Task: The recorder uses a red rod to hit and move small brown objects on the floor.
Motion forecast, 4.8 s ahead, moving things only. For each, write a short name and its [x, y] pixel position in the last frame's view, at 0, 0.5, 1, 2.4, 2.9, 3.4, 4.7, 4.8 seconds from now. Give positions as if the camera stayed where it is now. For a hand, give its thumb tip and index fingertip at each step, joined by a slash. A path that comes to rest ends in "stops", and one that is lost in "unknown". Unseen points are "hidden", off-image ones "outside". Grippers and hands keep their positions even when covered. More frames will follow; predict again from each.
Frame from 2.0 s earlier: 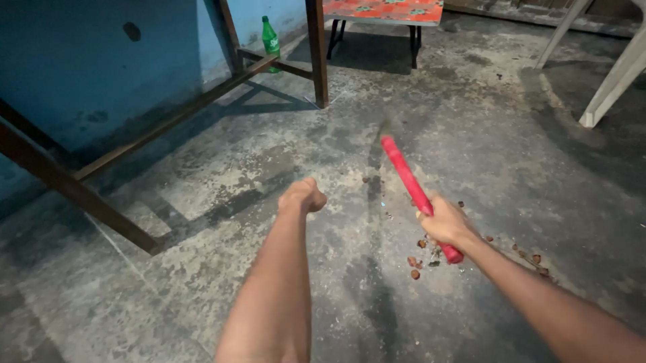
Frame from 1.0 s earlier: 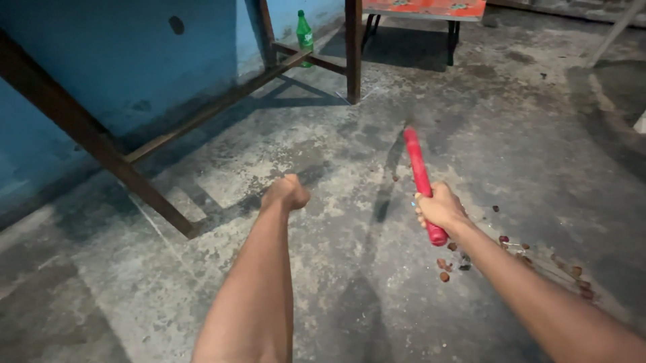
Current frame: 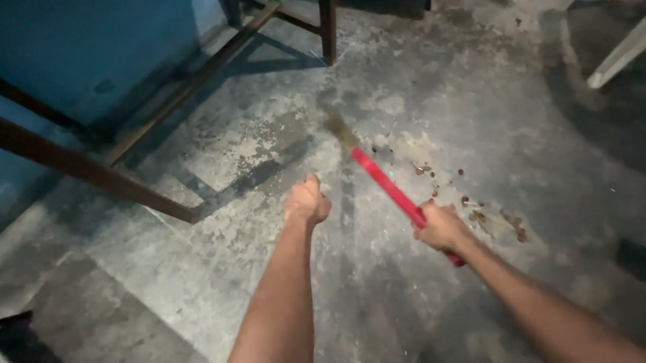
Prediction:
red-handled broom: [388, 187] [395, 161] [303, 208] [440, 134] [505, 114] [389, 163] [405, 216] [435, 222]
left hand: [321, 195]/[313, 185] [308, 212]/[302, 190] [282, 230]/[280, 208] [378, 169]/[366, 158] [371, 153]/[368, 147] [368, 137]/[357, 137] [370, 194]/[358, 198] [371, 204]/[357, 205]
right hand: [417, 231]/[418, 222] [422, 244]/[419, 230] [350, 292]/[355, 268] [494, 205]/[494, 187] [518, 174]/[517, 173] [455, 221]/[446, 207] [484, 289]/[474, 266] [512, 294]/[509, 276]

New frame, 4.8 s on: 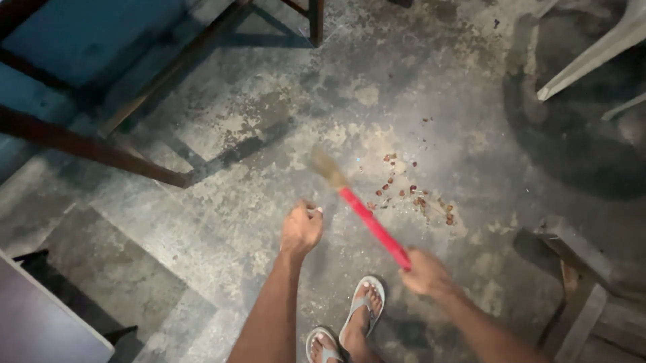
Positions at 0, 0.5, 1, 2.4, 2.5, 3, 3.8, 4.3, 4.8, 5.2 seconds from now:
red-handled broom: [367, 219] [398, 222] [328, 274] [387, 283] [415, 277] [448, 266] [470, 291] [499, 270] [462, 241] [399, 227]
pile of small brown debris: [410, 194] [410, 194] [410, 194] [410, 194] [410, 194] [410, 194] [410, 194] [434, 198] [441, 195] [433, 184]
left hand: [319, 210]/[312, 207] [308, 243]/[301, 236] [312, 258]/[305, 251] [352, 289]/[343, 281] [362, 292]/[353, 281] [388, 289]/[376, 277] [402, 304]/[389, 291] [403, 290]/[390, 277] [377, 239]/[374, 231] [330, 219]/[327, 213]
right hand: [402, 270]/[405, 259] [410, 281]/[413, 274] [368, 335]/[364, 326] [425, 345]/[426, 335] [451, 338]/[451, 333] [466, 331]/[465, 319] [501, 350]/[498, 331] [507, 332]/[509, 315] [464, 302]/[469, 290] [399, 287]/[411, 273]

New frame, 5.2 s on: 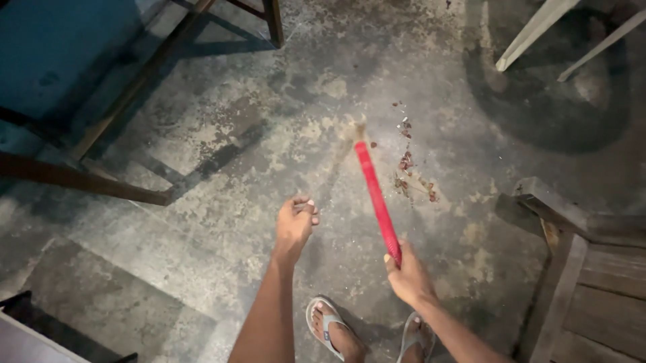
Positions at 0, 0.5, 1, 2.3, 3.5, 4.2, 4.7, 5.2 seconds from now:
red-handled broom: [378, 199] [397, 193] [363, 165] [423, 123] [417, 102] [363, 213] [312, 251] [262, 202]
left hand: [310, 204]/[307, 200] [301, 199]/[299, 197] [329, 174]/[326, 173] [379, 108]/[373, 105] [392, 83]/[390, 82] [342, 132]/[348, 129] [294, 129]/[300, 127] [267, 106]/[275, 105]
right hand: [388, 256]/[397, 241] [413, 247]/[421, 234] [390, 227]/[394, 210] [448, 172]/[448, 160] [379, 129]/[379, 145] [309, 217]/[307, 227] [258, 242]/[252, 247] [228, 195]/[217, 197]

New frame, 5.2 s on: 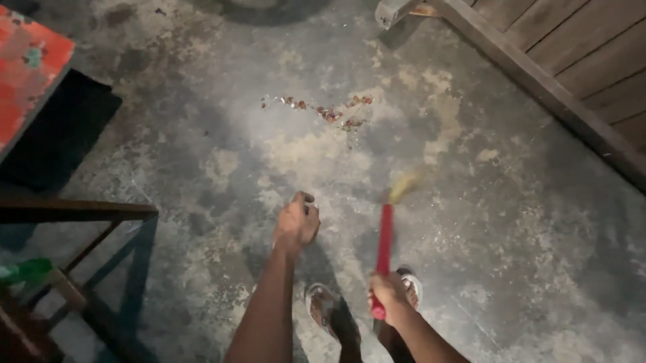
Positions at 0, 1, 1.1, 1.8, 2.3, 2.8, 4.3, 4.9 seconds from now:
red-handled broom: [386, 242] [359, 174] [361, 175] [406, 223] [342, 178] [373, 171] [404, 163] [481, 179]
pile of small brown debris: [325, 112] [318, 101] [317, 101] [316, 102] [310, 94] [299, 90] [301, 96] [301, 96]
left hand: [314, 206]/[309, 200] [306, 202]/[302, 196] [304, 204]/[300, 196] [306, 211]/[304, 204] [302, 212]/[298, 204] [302, 204]/[300, 196] [358, 186]/[353, 178] [395, 160]/[390, 155]
right hand: [370, 274]/[371, 286] [357, 230]/[366, 234] [360, 230]/[366, 233] [392, 253]/[394, 265] [349, 223]/[353, 227] [374, 223]/[378, 224] [407, 211]/[413, 213] [465, 218]/[465, 226]

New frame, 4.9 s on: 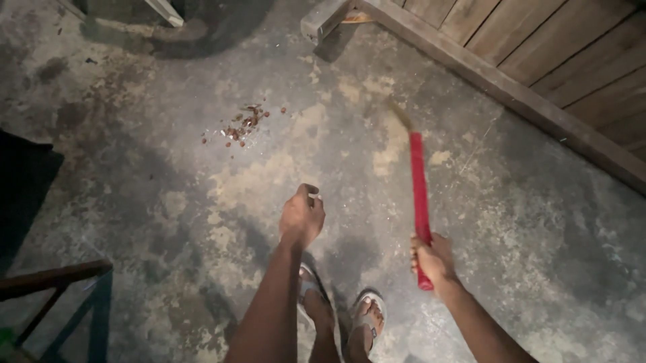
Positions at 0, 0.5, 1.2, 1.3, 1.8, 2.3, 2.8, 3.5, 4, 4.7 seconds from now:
red-handled broom: [420, 192] [385, 197] [299, 151] [320, 150] [371, 175] [312, 144] [437, 149] [355, 131] [448, 144] [387, 124]
left hand: [318, 198]/[314, 191] [294, 173]/[291, 167] [254, 152]/[254, 146] [255, 149]/[256, 144] [266, 147]/[267, 142] [272, 145]/[272, 140] [312, 122]/[311, 117] [330, 114]/[328, 110] [351, 110]/[349, 105] [363, 111]/[360, 107]
right hand: [412, 237]/[414, 245] [380, 234]/[380, 242] [303, 197]/[310, 202] [325, 199]/[328, 201] [362, 210]/[361, 220] [315, 185]/[319, 191] [426, 184]/[425, 193] [360, 168]/[365, 173] [425, 184]/[428, 188] [390, 162]/[391, 165]

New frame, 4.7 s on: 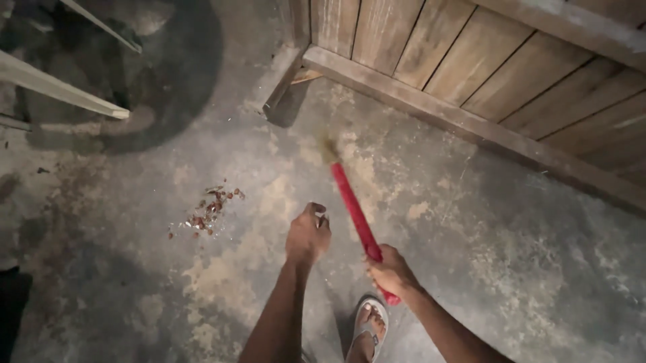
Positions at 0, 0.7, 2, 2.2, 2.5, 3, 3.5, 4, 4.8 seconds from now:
red-handled broom: [355, 213] [452, 233] [438, 204] [435, 198] [399, 188] [377, 171] [377, 168] [368, 162] [340, 175]
left hand: [325, 217]/[322, 210] [325, 215]/[321, 207] [300, 192]/[297, 182] [304, 193]/[300, 183] [308, 184]/[304, 176] [311, 169]/[307, 163] [304, 172]/[299, 166] [297, 175]/[293, 170] [288, 179]/[283, 173]
right hand: [366, 257]/[368, 259] [430, 265]/[427, 274] [418, 230]/[416, 237] [419, 226]/[416, 233] [391, 213]/[390, 218] [384, 203]/[386, 205] [382, 194]/[384, 197] [374, 194]/[374, 189] [349, 203]/[351, 198]

